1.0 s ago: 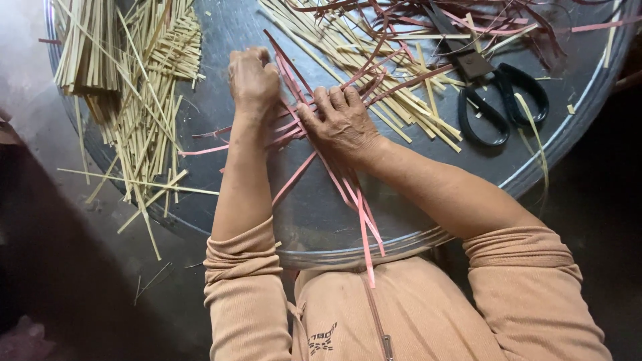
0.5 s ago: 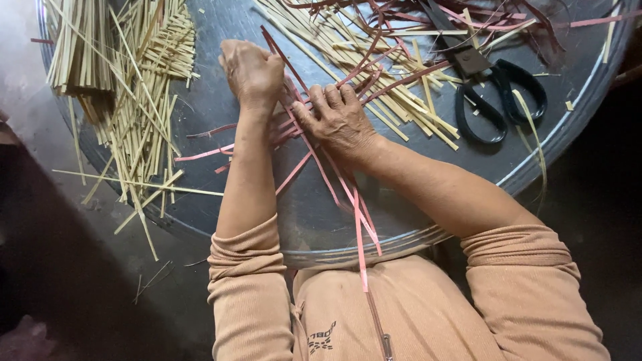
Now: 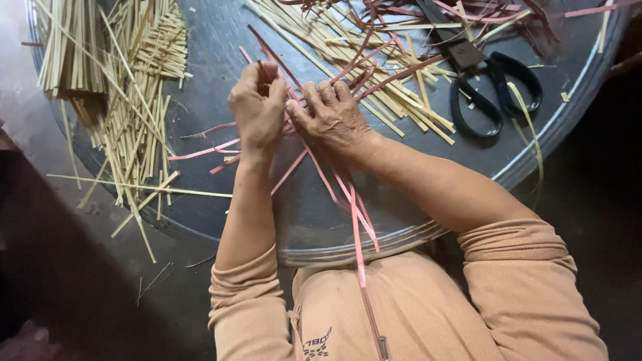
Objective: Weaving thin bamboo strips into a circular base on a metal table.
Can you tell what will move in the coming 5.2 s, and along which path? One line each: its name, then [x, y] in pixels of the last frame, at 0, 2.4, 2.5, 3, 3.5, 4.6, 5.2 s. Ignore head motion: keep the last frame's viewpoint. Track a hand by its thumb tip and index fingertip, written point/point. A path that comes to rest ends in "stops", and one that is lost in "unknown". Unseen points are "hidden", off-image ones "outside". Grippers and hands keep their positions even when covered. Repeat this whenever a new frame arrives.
single dark pink bamboo strip: hidden [292, 27] [306, 44] [324, 31] hidden [333, 61] [339, 64]
left hand: [278, 76]/[280, 70] [280, 119]/[281, 82] [285, 119]/[281, 83] [288, 116]/[280, 83] [284, 117]/[279, 80] [290, 116]/[264, 75] [297, 118]/[271, 66]
right hand: [299, 102]/[294, 100] [322, 15]/[301, 24] [333, 24]/[309, 41] [358, 30]/[341, 41] unknown

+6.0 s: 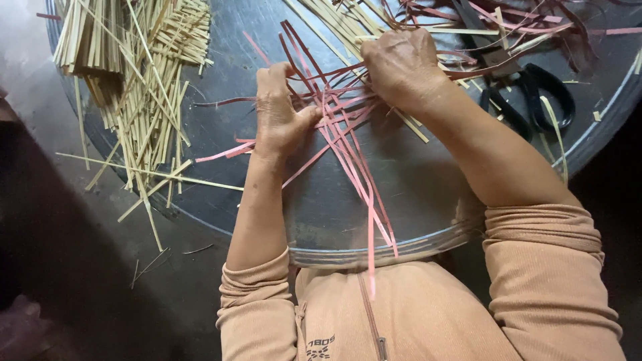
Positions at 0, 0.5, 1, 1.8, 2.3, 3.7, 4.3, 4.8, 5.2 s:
woven pink bamboo strips: [331, 114] [328, 113] [331, 109] [334, 110] [333, 108] [329, 108] [321, 118] stops
single dark pink bamboo strip: [363, 64] [363, 64] [363, 64] [376, 58] [380, 61] [376, 51] hidden hidden hidden
left hand: [320, 110]/[299, 75] [303, 96]/[291, 65] [296, 93]/[288, 81] [310, 88]/[316, 75] [305, 87]/[310, 74] [318, 111]/[313, 82] [319, 126]/[300, 109] [333, 187]/[317, 152] [310, 201]/[301, 170]
right hand: [374, 69]/[376, 59] [389, 58]/[385, 69] [391, 60]/[383, 70] [399, 58]/[391, 47] [382, 64]/[378, 61] [346, 127]/[342, 123] [329, 135]/[333, 133] [347, 143]/[336, 139] [356, 141]/[338, 139]

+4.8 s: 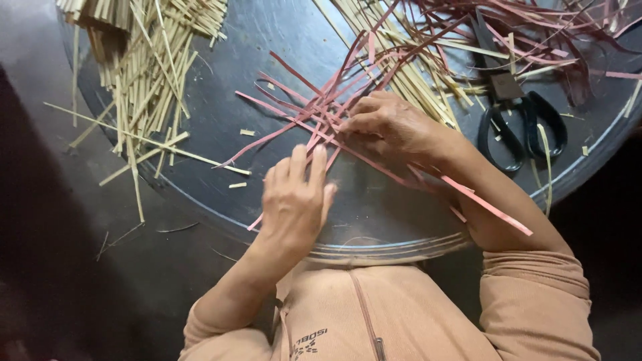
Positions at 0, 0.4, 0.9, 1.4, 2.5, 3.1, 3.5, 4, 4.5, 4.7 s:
woven pink bamboo strips: [323, 118] [324, 116] [338, 139] [342, 138] [326, 120] [340, 116] [346, 120] [351, 117] [346, 115] [346, 116]
left hand: [329, 183]/[320, 145] [304, 194]/[300, 161] [346, 250]/[345, 197] [321, 119]/[327, 121] [320, 115]/[320, 94] [325, 119]/[317, 66] [327, 115]/[323, 73] [341, 116]/[332, 75] [340, 118]/[325, 75] [342, 116]/[327, 72]
right hand: [350, 142]/[340, 136] [359, 141]/[341, 137] [403, 121]/[380, 100] [388, 31]/[344, 16] [308, 72]/[296, 78] [349, 114]/[362, 130] [370, 218]/[364, 233] [361, 66]/[359, 71] [342, 72]/[328, 71] [330, 68]/[324, 70]

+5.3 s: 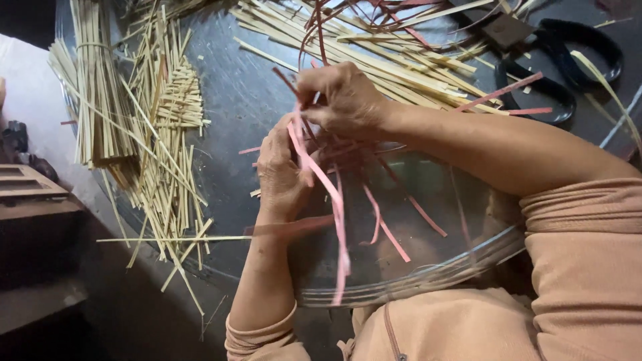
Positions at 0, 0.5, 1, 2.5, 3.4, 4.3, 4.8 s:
woven pink bamboo strips: [336, 150] [320, 153] [314, 156] [323, 151] [320, 157] [333, 144] [309, 141]
left hand: [309, 148]/[296, 116] [308, 157]/[293, 125] [299, 158]/[290, 124] [314, 152]/[298, 122] [273, 146]/[269, 128] [337, 157]/[318, 133] [292, 136]/[271, 123]
right hand: [302, 109]/[304, 110] [287, 121]/[303, 128] [295, 125]/[279, 123] [318, 119]/[311, 120] [334, 120]/[340, 122] [340, 125]/[339, 118] [335, 128]/[327, 114]

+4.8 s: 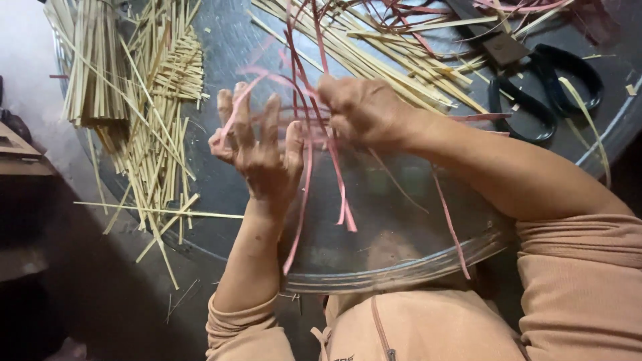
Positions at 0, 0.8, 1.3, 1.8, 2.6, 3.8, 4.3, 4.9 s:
woven pink bamboo strips: [311, 125] [287, 117] [283, 93] [253, 158] [130, 126] [270, 6] [347, 26] [253, 68]
left hand: [295, 117]/[277, 102] [289, 122]/[285, 115] [282, 119]/[283, 115] [231, 115]/[240, 98] [149, 87]/[139, 88] outside outside outside
right hand: [337, 117]/[331, 103] [314, 122]/[318, 115] [339, 43]/[347, 46] outside [264, 192]/[219, 97] [350, 31]/[347, 6] [420, 3]/[433, 27] [342, 133]/[346, 152]

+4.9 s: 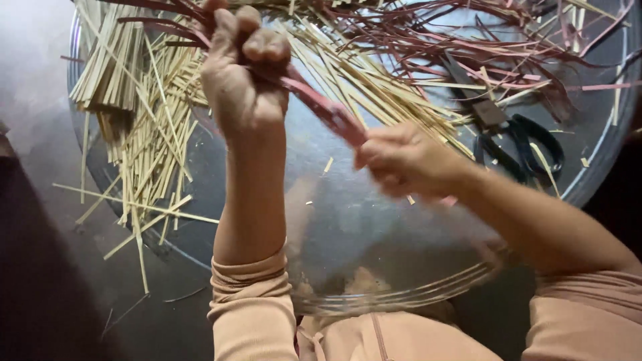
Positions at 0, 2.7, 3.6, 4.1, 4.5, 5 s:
bunch of pale yellow bamboo strips: [366, 82] [366, 82] [369, 86] [377, 92] [388, 80] [324, 24]
left hand: [225, 12]/[227, 8] [74, 86]/[88, 71] [212, 29]/[211, 31] [220, 31]/[226, 45] [290, 40]/[293, 38] [345, 49]/[344, 45]
right hand: [362, 155]/[363, 173] [521, 35]/[520, 38] [360, 148]/[368, 107] [396, 124]/[387, 122] [399, 133]/[387, 114] [346, 139]/[334, 122]

